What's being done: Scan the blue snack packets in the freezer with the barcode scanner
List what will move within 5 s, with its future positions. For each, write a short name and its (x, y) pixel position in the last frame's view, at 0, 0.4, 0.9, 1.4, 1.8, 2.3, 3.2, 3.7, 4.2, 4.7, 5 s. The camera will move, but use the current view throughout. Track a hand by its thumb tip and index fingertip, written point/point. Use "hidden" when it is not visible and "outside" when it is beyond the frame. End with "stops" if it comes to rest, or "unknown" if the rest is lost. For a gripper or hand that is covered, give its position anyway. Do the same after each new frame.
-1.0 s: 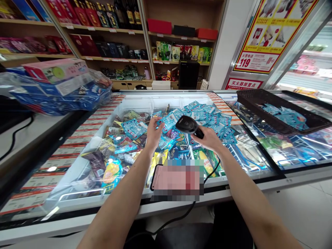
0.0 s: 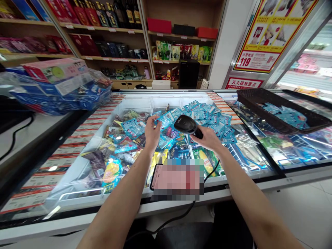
blue snack packet: (167, 120) (166, 120) (159, 122) (152, 126) (142, 127) (138, 130) stops
left hand: (162, 123)/(160, 118) (161, 122)/(159, 118) (154, 122)/(151, 117) (161, 128)/(161, 124) (154, 128)/(158, 122) (175, 132)/(174, 126) (165, 125)/(169, 124) (162, 124)/(161, 116) (162, 124)/(162, 116) stops
right hand: (191, 136)/(193, 132) (191, 136)/(192, 132) (194, 133)/(195, 129) (195, 132)/(196, 128) (195, 132)/(197, 127) (195, 132)/(196, 127) (195, 132)/(196, 127) (192, 133)/(192, 126) (190, 134)/(188, 122) (193, 135)/(190, 125) (194, 136)/(192, 126)

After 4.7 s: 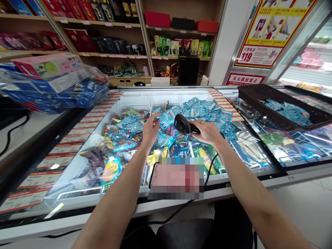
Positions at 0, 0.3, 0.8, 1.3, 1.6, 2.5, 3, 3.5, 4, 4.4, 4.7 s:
blue snack packet: (167, 119) (167, 119) (167, 119) (167, 119) (167, 118) (148, 125) hidden hidden hidden hidden hidden
blue snack packet: hidden hidden hidden hidden hidden (167, 120) (168, 122) (160, 123) (167, 121) (164, 120) (164, 120)
left hand: (161, 122)/(162, 114) (161, 121)/(161, 115) (160, 121)/(162, 115) (160, 121)/(162, 115) (160, 121)/(163, 114) (156, 124)/(157, 123) (170, 130)/(173, 121) (170, 128)/(160, 119) (168, 128)/(161, 113) (160, 125)/(156, 113) (160, 124)/(159, 115)

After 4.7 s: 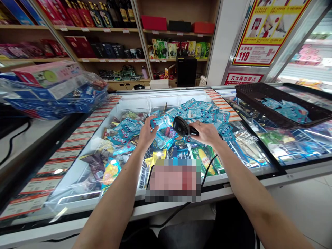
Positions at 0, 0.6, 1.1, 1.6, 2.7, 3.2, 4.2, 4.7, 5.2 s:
black barcode scanner: (183, 127) (182, 128) (182, 127) (187, 124) (191, 120) (185, 125) (183, 127) (192, 118) (196, 115)
blue snack packet: (161, 122) (162, 122) (162, 121) (151, 121) (143, 126) hidden hidden hidden hidden
blue snack packet: hidden hidden hidden hidden (172, 128) (164, 122) (164, 121) (149, 123) (148, 122)
left hand: (158, 127)/(156, 118) (159, 127)/(157, 117) (159, 126)/(156, 116) (150, 126)/(144, 117) (172, 132)/(170, 128) (162, 126)/(160, 116) (163, 126)/(160, 116) (164, 128)/(166, 124) (176, 135)/(181, 128)
right hand: (191, 134)/(189, 126) (189, 136)/(188, 127) (189, 136)/(188, 126) (194, 132)/(192, 123) (198, 128)/(197, 120) (193, 133)/(191, 125) (191, 134)/(189, 126) (199, 127)/(199, 119) (202, 124)/(203, 118)

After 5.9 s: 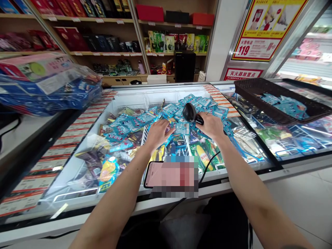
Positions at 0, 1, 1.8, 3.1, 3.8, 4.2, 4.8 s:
black barcode scanner: (191, 114) (182, 124) (183, 122) (190, 113) (191, 113) (188, 116) (184, 120)
blue snack packet: (169, 125) (164, 119) (154, 116) (142, 120) (142, 120) hidden hidden
left hand: (175, 130)/(173, 127) (164, 123)/(161, 114) (155, 121)/(149, 110) (168, 125)/(168, 117) (170, 119)/(166, 113) (164, 121)/(159, 118) (158, 121)/(156, 109)
right hand: (198, 122)/(198, 116) (191, 131)/(189, 123) (191, 129)/(190, 121) (196, 122)/(197, 115) (197, 122)/(198, 115) (194, 124)/(195, 117) (191, 128)/(190, 118)

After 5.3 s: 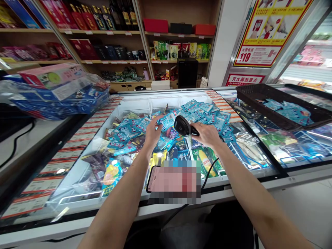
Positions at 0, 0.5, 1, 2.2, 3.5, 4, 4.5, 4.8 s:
black barcode scanner: (185, 127) (185, 126) (188, 124) (204, 113) (198, 117) (198, 116) (197, 114) (186, 123)
blue snack packet: (167, 121) (166, 120) (155, 125) (154, 124) hidden hidden hidden hidden
blue snack packet: hidden hidden hidden hidden (175, 125) (175, 122) (176, 119) (161, 121)
left hand: (162, 125)/(164, 116) (160, 125)/(162, 116) (167, 128)/(169, 126) (183, 131)/(186, 119) (177, 130)/(175, 118) (180, 125)/(179, 117) (174, 117)/(169, 115) (160, 125)/(154, 120)
right hand: (192, 134)/(191, 126) (192, 134)/(192, 125) (196, 131)/(194, 123) (207, 122)/(210, 117) (202, 125)/(203, 120) (201, 124)/(204, 120) (200, 123)/(203, 118) (194, 132)/(192, 121)

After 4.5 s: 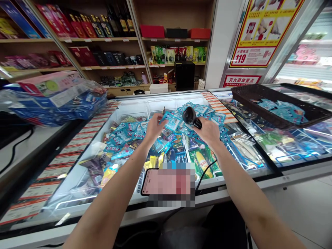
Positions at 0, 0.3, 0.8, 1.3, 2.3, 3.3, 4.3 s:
black barcode scanner: (191, 117) (180, 126) (176, 131) (175, 132) (180, 128) (181, 127) (176, 134)
blue snack packet: (171, 122) (155, 125) (152, 126) (153, 126) (141, 130) (127, 133) (127, 133)
blue snack packet: hidden hidden hidden hidden hidden (160, 130) (150, 125)
left hand: (169, 120)/(164, 118) (155, 128)/(149, 124) (155, 129)/(151, 125) (155, 129)/(151, 126) (153, 132)/(156, 129) (167, 133)/(164, 129) (153, 128)/(147, 123)
right hand: (194, 126)/(197, 120) (188, 134)/(186, 123) (184, 139)/(182, 130) (183, 139)/(182, 131) (188, 135)/(186, 127) (188, 134)/(187, 126) (184, 141)/(182, 132)

